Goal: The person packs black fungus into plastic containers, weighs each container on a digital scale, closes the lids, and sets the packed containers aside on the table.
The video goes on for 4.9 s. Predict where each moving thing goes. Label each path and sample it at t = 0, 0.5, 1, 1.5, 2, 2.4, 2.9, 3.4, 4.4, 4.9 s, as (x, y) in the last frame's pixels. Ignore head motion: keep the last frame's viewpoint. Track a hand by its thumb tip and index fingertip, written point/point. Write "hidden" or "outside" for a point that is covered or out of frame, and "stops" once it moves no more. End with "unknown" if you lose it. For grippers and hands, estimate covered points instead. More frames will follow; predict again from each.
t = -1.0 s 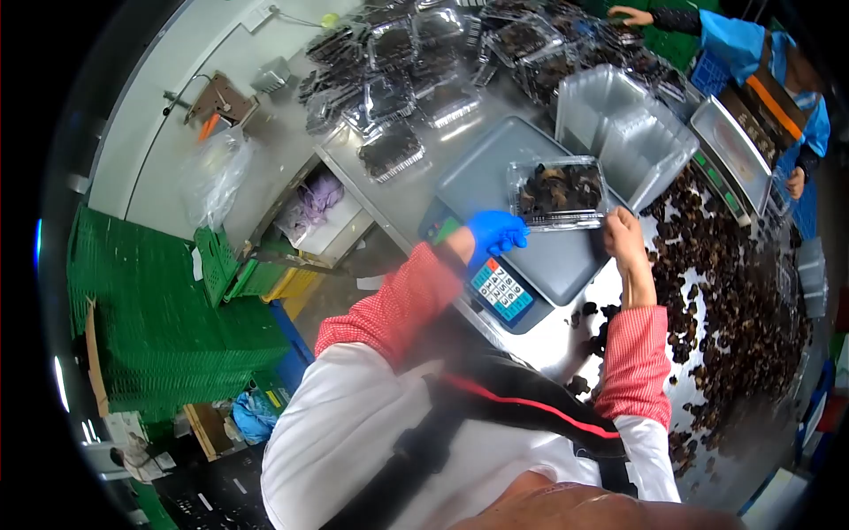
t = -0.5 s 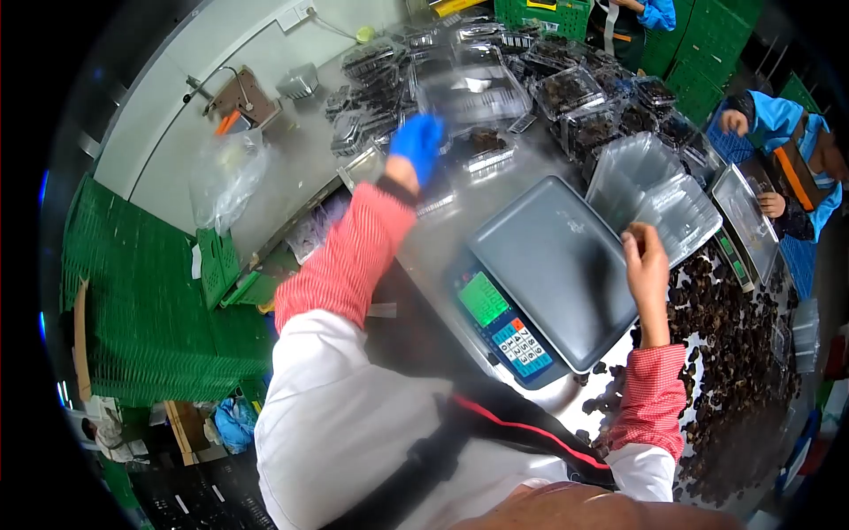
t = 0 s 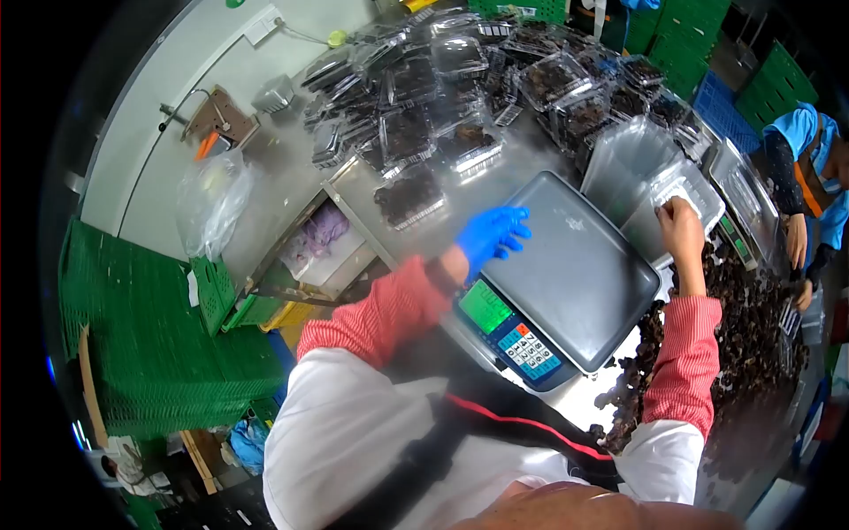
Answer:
open clear plastic clamshell container: (674, 207) (581, 241) (568, 264) stops
handful of black fungus: hidden hidden hidden hidden (644, 400) (631, 389) (641, 407) (643, 396) (597, 271) (593, 279)
left hand: (515, 217)/(525, 213) (587, 350)/(596, 346) (647, 372)/(652, 350) (658, 343)/(664, 311) (624, 393)/(639, 382) (631, 381)/(652, 344) (611, 415)/(642, 382) (626, 403)/(664, 378) (580, 296)/(609, 249) (523, 268)/(525, 237)
right hand: (660, 209)/(668, 212) (579, 291)/(586, 284) (680, 373)/(704, 366) (665, 352)/(680, 335) (664, 415)/(683, 394) (645, 372)/(661, 353) (642, 445)/(669, 423) (634, 421)/(668, 396) (597, 306)/(628, 255) (632, 315)/(643, 296)

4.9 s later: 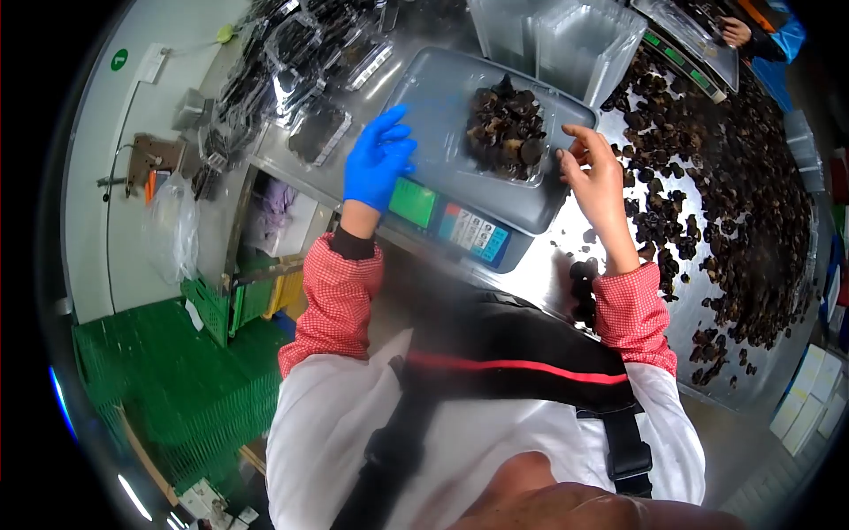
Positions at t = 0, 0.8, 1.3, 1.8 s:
left hand: (406, 142)/(400, 113) (438, 153)/(434, 122) (448, 143)/(447, 118) (356, 127)/(357, 121)
right hand: (561, 155)/(567, 129) (507, 139)/(510, 115) (579, 162)/(578, 161) (630, 439)/(627, 437)

